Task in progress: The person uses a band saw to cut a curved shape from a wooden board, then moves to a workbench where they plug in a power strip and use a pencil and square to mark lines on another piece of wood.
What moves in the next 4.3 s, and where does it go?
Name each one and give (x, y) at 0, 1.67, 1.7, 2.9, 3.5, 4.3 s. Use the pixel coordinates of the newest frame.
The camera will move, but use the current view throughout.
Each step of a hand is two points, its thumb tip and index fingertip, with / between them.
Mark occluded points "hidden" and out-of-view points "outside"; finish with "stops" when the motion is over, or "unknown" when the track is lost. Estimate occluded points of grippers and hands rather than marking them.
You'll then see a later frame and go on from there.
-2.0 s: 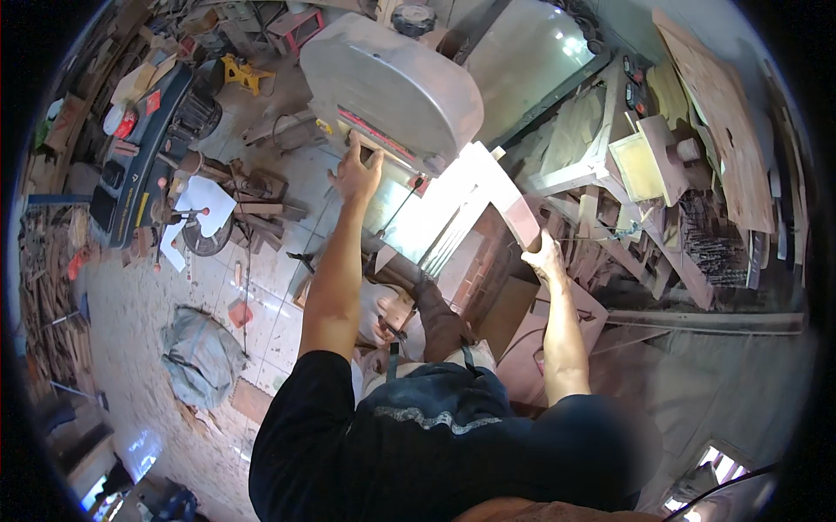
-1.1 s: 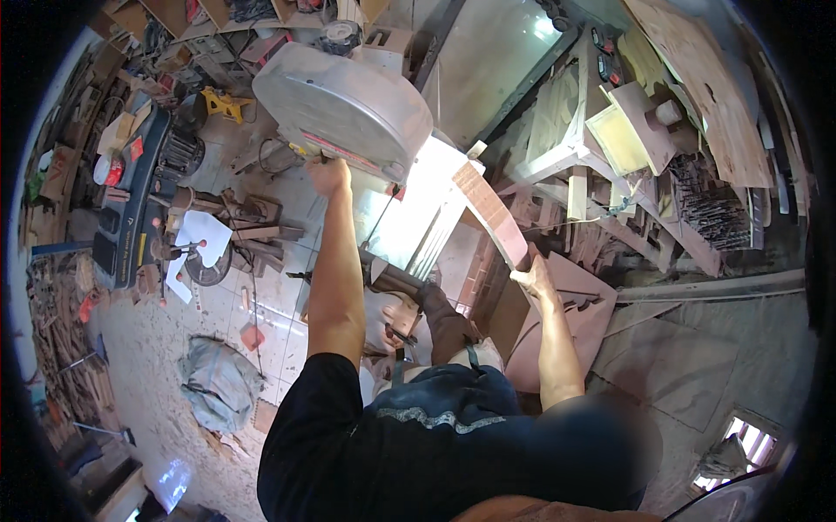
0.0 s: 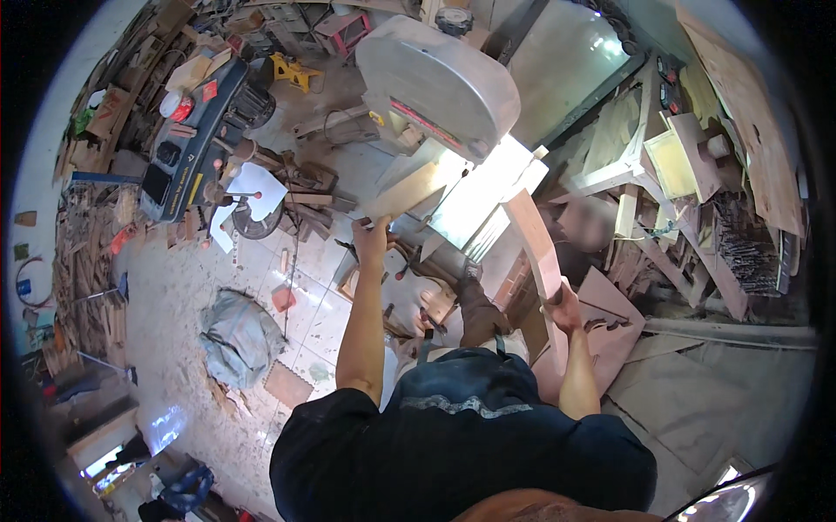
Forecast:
long curved wooden piece: (536, 241) (513, 257) (513, 258) (484, 262) (367, 309) (303, 404)
short wooden block: (408, 191) (417, 185) (415, 187) (403, 193) (302, 375) (336, 443)
left hand: (380, 213)/(372, 218) (408, 173)/(390, 156) (404, 166)/(388, 149) (404, 224)/(380, 208) (320, 384)/(320, 387) (349, 442)/(359, 434)
right hand: (543, 303)/(551, 279) (526, 318)/(536, 290) (527, 321)/(537, 293) (513, 323)/(523, 295) (421, 355)/(423, 318) (350, 409)/(321, 387)

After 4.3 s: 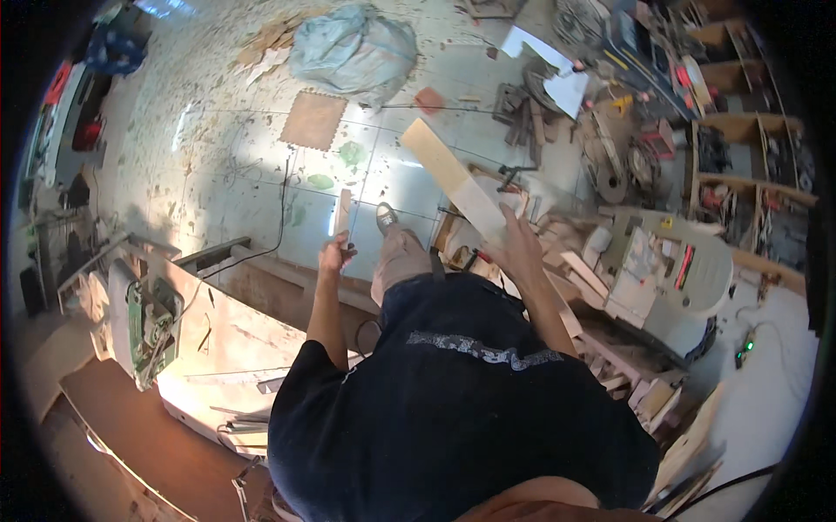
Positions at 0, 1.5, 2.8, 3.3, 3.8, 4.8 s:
long curved wooden piece: (453, 180) (218, 146) (181, 202) (183, 328) (241, 325) (252, 335)
short wooden block: (342, 217) (263, 253) (239, 339) (253, 334) (253, 334) hidden
left hand: (344, 232)/(348, 237) (286, 257)/(294, 267) (262, 325)/(265, 344) (225, 265)/(232, 249) (241, 363)/(248, 352) (242, 361)/(250, 358)
right hand: (484, 244)/(503, 207) (290, 144)/(280, 123) (241, 166)/(224, 158) (217, 264)/(191, 279) (261, 153)/(255, 146) (337, 125)/(343, 113)

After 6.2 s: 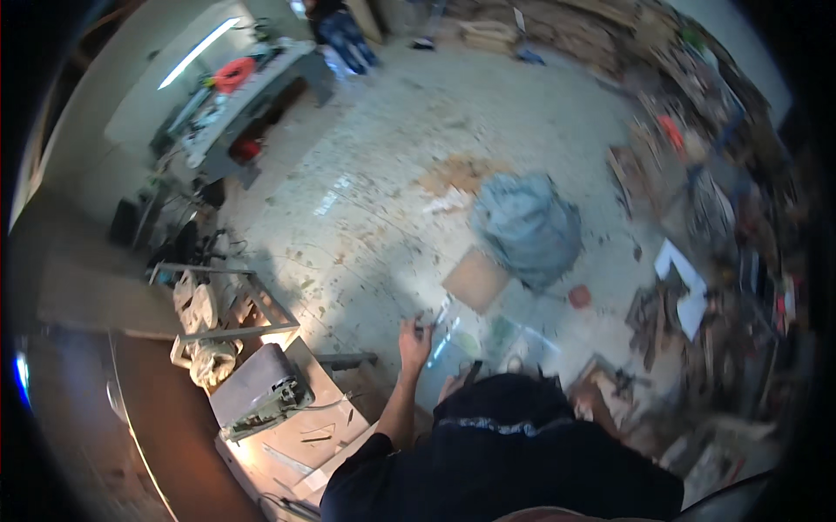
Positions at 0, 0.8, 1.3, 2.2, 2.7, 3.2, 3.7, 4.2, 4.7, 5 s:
left hand: (428, 325)/(421, 314) (469, 376)/(469, 382) (501, 354)/(504, 374) (473, 241)/(484, 257) (465, 240)/(465, 251) (407, 312)/(402, 318) (381, 271)/(378, 271) (386, 264)/(379, 272) (401, 270)/(398, 275) (401, 286)/(400, 295)
right hand: (573, 390)/(576, 388) (545, 448)/(553, 447) (573, 377)/(577, 379) (582, 334)/(587, 334) (576, 331)/(583, 332) (560, 228)/(564, 228) (532, 256)/(539, 255) (528, 224)/(532, 226) (522, 206)/(525, 209) (521, 212)/(526, 216)

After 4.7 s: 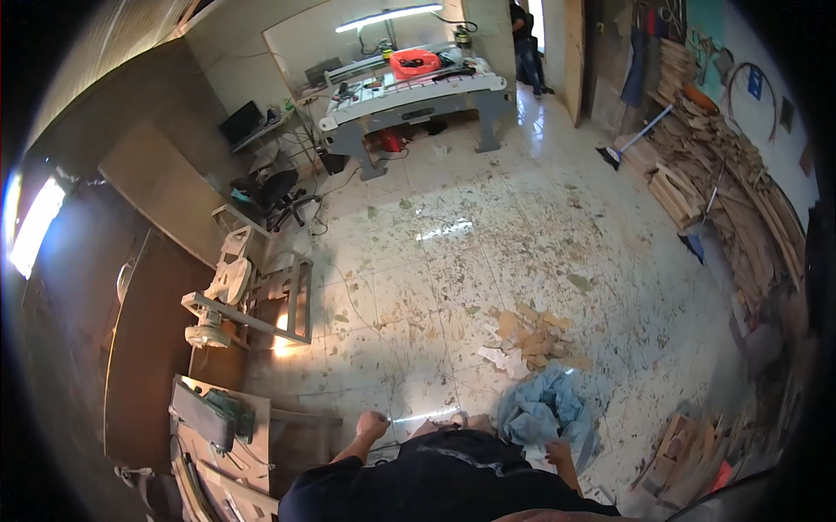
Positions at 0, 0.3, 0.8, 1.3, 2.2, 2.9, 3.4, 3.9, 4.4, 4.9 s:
light blue sack: (546, 414) (546, 414) (546, 414) (546, 414) (546, 414) (546, 414) (535, 439) (545, 438) (544, 437) (585, 446)
left hand: (391, 423)/(387, 422) (384, 426)/(380, 428) (394, 415)/(392, 427) (385, 426)/(384, 439) (390, 392)/(382, 398) (363, 379)/(355, 383) (381, 374)/(374, 380) (409, 369)/(404, 373) (411, 364)/(405, 371) (422, 364)/(417, 372)
right hand: (545, 444)/(546, 445) (535, 454)/(537, 457) (545, 440)/(550, 437) (546, 432)/(551, 429) (518, 463)/(528, 461) (519, 450)/(546, 435) (515, 460)/(513, 468) (510, 464)/(517, 471) (556, 472)/(560, 478) (660, 461)/(662, 463)

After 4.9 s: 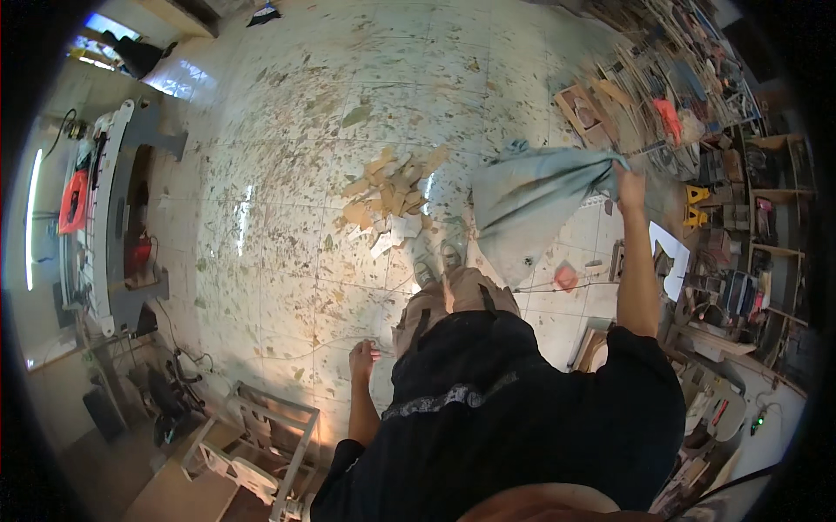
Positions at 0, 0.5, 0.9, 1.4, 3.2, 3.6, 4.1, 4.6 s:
light blue sack: (533, 202) (513, 143) (468, 127) (460, 137) stops
left hand: (368, 338)/(375, 343) (375, 359)/(384, 362) (379, 362)/(387, 364) (375, 347)/(378, 350) (513, 197)/(504, 206) (532, 257)/(526, 264) (573, 278)/(564, 282) (565, 276)/(559, 276)
right hand: (615, 167)/(617, 163) (601, 79)/(601, 79) (519, 108)/(526, 111) (505, 270)/(509, 262) (613, 278)/(610, 275) (622, 220)/(619, 211) (611, 229)/(605, 212) (583, 225)/(575, 203)

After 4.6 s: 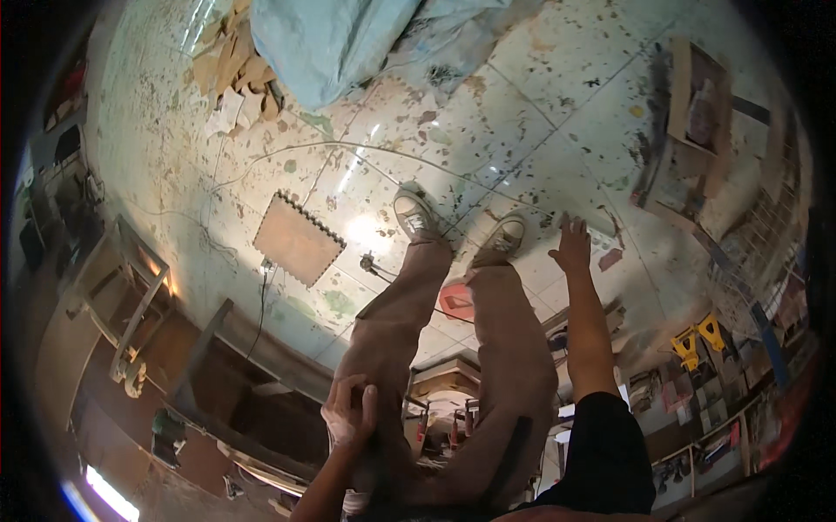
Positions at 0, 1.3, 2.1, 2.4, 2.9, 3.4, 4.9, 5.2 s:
white power strip: (588, 232) (382, 280) (193, 368) (189, 391) (189, 348) (165, 290) (216, 213) (235, 196)
black power cord: hidden hidden (257, 320) (257, 320) (257, 320) (257, 320) (238, 349) (267, 392)
left hand: (368, 385)/(359, 377) (314, 417)/(289, 364) (173, 453)/(188, 434) (189, 464)/(204, 449) (228, 424)/(234, 401) (230, 391)/(229, 389) (173, 409)/(175, 397) (198, 435)/(199, 424)
right hand: (551, 254)/(567, 213) (317, 344)/(354, 293) (139, 403)/(110, 361) (151, 439)/(139, 418) (158, 409)/(147, 389) (148, 413)/(140, 397) (189, 274)/(185, 253) (204, 262)/(208, 255)

